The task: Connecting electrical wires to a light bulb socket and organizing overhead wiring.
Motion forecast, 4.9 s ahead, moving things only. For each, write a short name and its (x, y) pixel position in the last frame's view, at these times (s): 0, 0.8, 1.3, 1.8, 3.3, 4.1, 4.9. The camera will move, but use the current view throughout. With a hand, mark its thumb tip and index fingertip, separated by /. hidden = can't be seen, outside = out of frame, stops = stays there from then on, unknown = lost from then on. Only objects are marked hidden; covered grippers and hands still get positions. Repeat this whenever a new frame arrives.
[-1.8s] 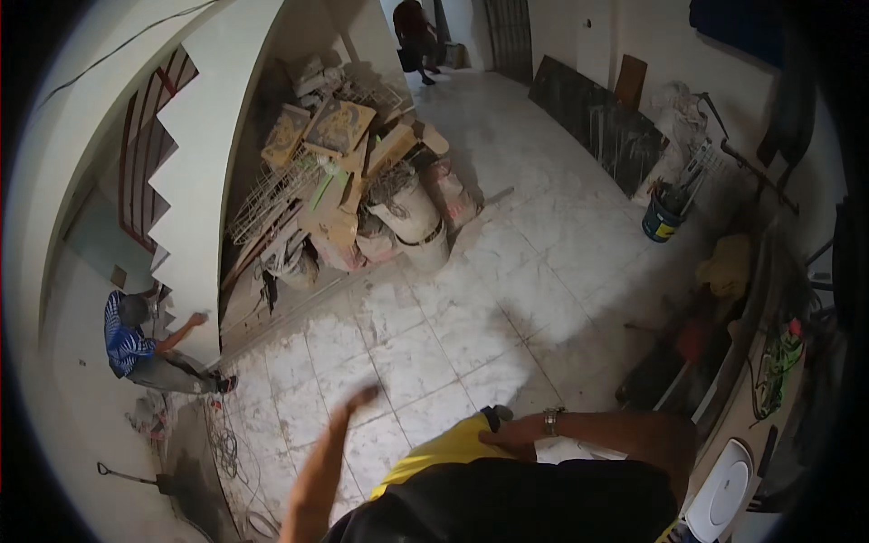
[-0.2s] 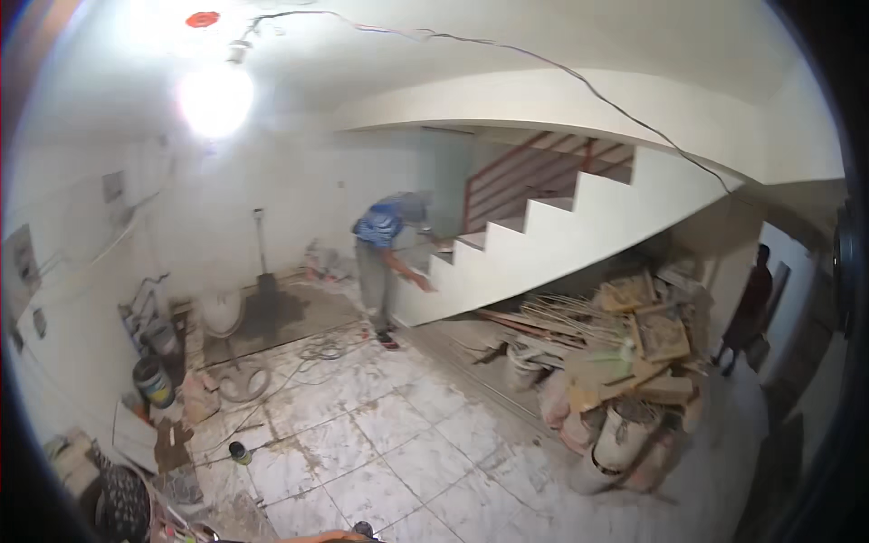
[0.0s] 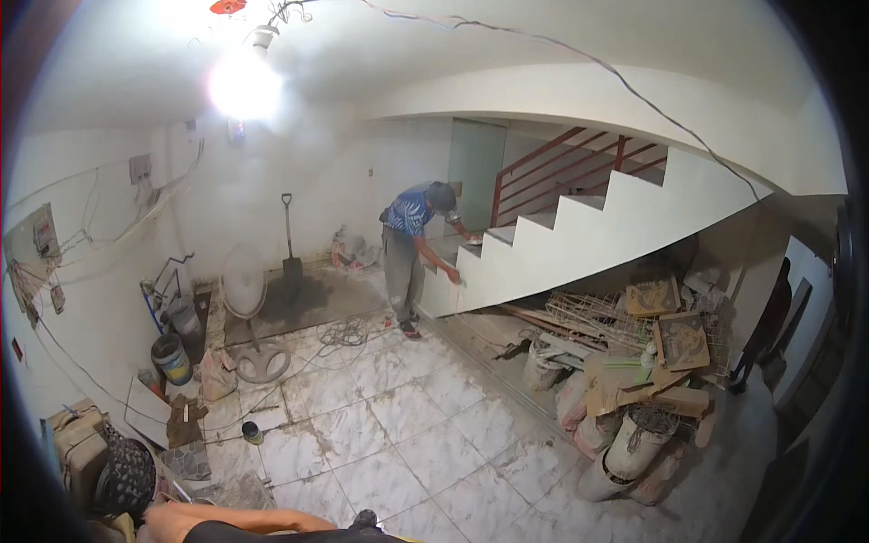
light bulb in socket with cord: (247, 79) (247, 79) (247, 79) (247, 79) (304, 69) (298, 83) (326, 95)
left hand: (345, 536)/(345, 530) (306, 536)/(319, 535) (332, 484)/(331, 483) (261, 387)/(259, 392) (237, 22)/(251, 15) (262, 24)/(285, 23) (297, 36)/(310, 23)
right hand: (485, 540)/(480, 531) outside (467, 439)/(474, 444) (365, 118)/(356, 114) (366, 6)/(362, 6) (354, 5)/(350, 5) (354, 7)/(350, 9)

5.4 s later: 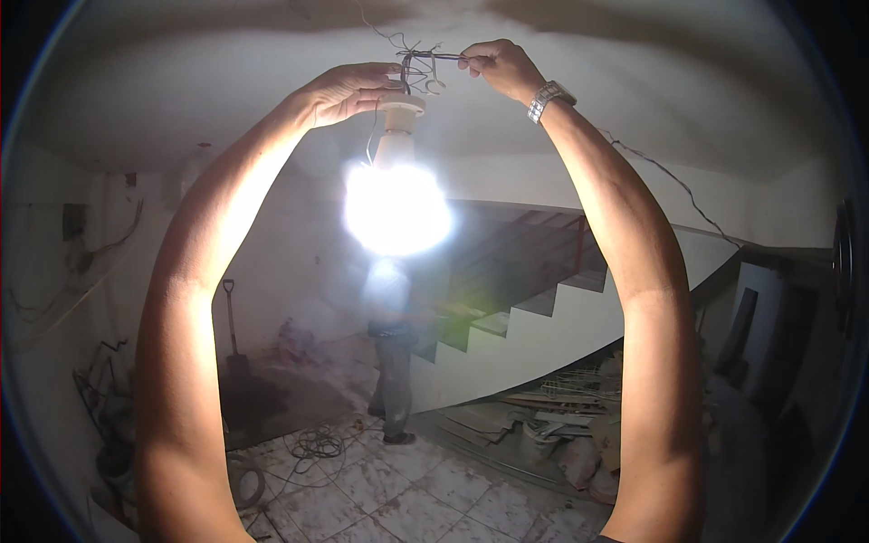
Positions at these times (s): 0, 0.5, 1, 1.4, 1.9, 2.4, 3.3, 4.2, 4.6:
light bulb in socket with cord: (395, 179) (356, 172) (372, 152) (366, 153) (363, 151) (365, 158) (320, 157) (333, 137) (339, 183)
left hand: (396, 69)/(406, 68) (370, 80)/(395, 62) (402, 47)/(418, 40) (405, 43)/(419, 41) (421, 58)/(416, 64) (442, 68)/(422, 67) (369, 62)/(368, 64) (411, 75)/(416, 70) (401, 123)/(402, 117)
right hand: (470, 57)/(461, 62) (460, 70)/(452, 72) (442, 80)/(457, 64) (462, 67)/(465, 63) (462, 71)/(459, 63) (460, 66)/(459, 62) (427, 69)/(423, 58) (468, 84)/(470, 76) (482, 53)/(488, 60)

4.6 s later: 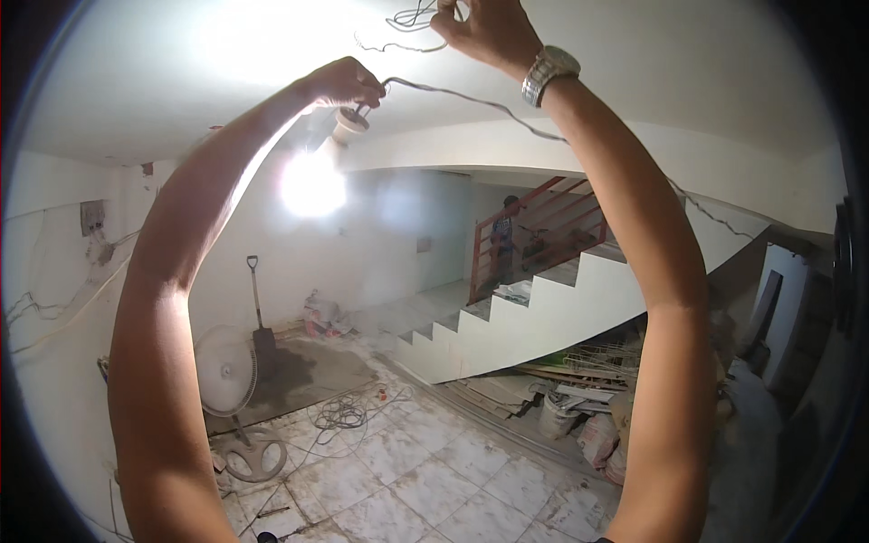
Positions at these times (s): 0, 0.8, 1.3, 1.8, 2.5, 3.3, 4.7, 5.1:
light bulb in socket with cord: (320, 170) (448, 388) (521, 440) (613, 492) (721, 463) (792, 388) (787, 339) (777, 326)
left hand: (376, 101)/(379, 94) (500, 338)/(513, 326) (582, 412)/(591, 403) (654, 464)/(645, 474) (740, 458)/(743, 463) (800, 382)/(802, 381) (780, 344)/(781, 341) (771, 331)/(772, 330)

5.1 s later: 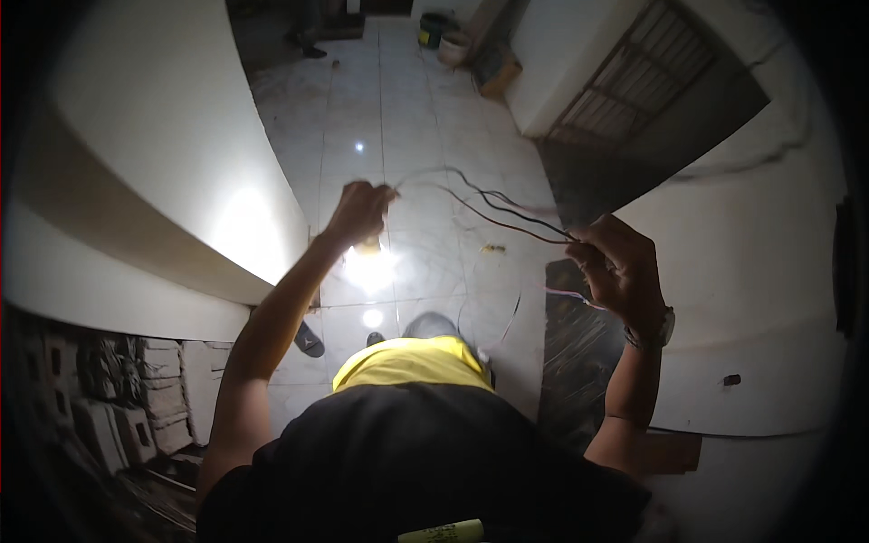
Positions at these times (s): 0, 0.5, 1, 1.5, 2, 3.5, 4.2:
light bulb in socket with cord: (368, 263) (415, 69) (448, 74) hidden hidden (500, 72) hidden
left hand: (386, 201)/(395, 195) (408, 55)/(413, 53) (438, 72)/(441, 74) (476, 78)/(477, 77) (474, 68)/(477, 66) (496, 66)/(504, 69) (484, 55)/(490, 53)
right hand: (572, 247)/(579, 232) (460, 158)/(461, 142) (460, 141)/(464, 135) outside unknown

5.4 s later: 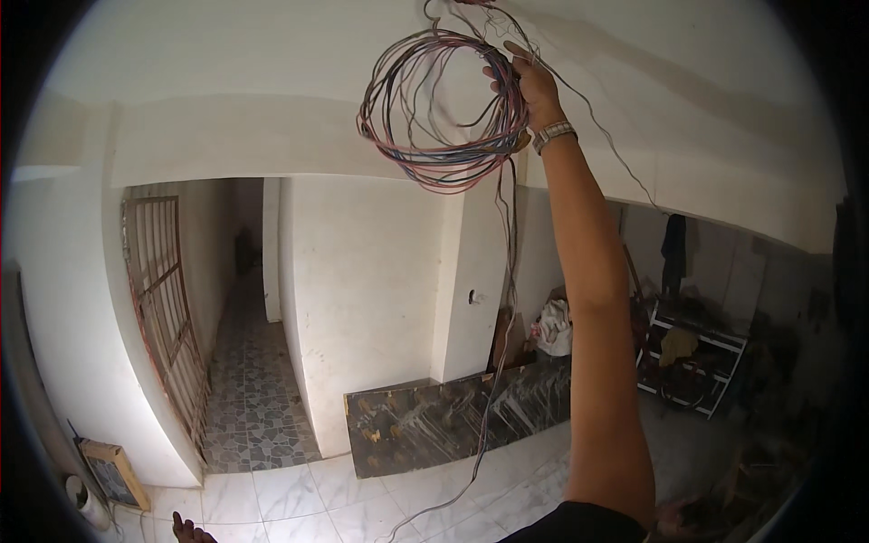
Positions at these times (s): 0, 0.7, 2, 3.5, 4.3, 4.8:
coil of multicolored electrical wire: (443, 111) (444, 117) (434, 119) (421, 107) (417, 107) (428, 116)
right hand: (518, 51)/(499, 47) (472, 67)/(486, 76) (491, 49)/(476, 77) (512, 56)/(490, 50) (483, 63)/(473, 65) (485, 65)/(482, 53)

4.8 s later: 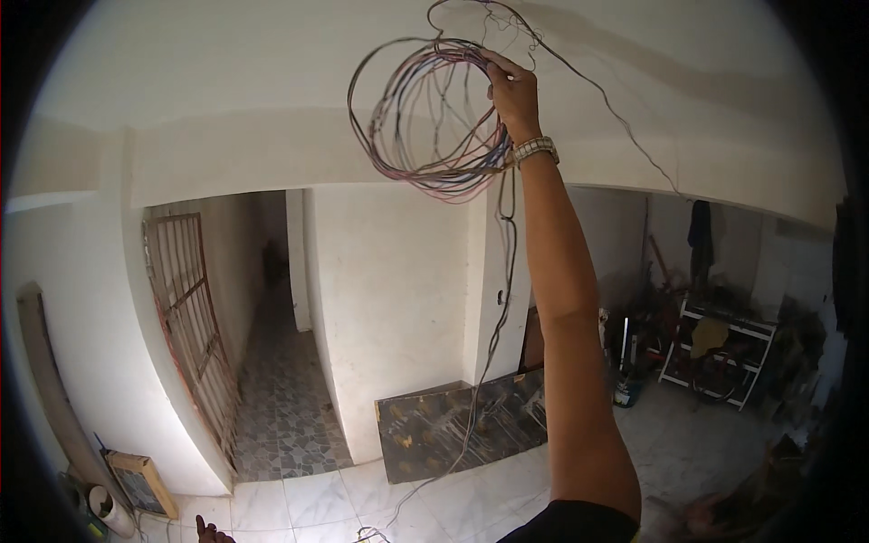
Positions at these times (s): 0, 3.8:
left hand: (212, 532)/(203, 520) (193, 512)/(193, 502)

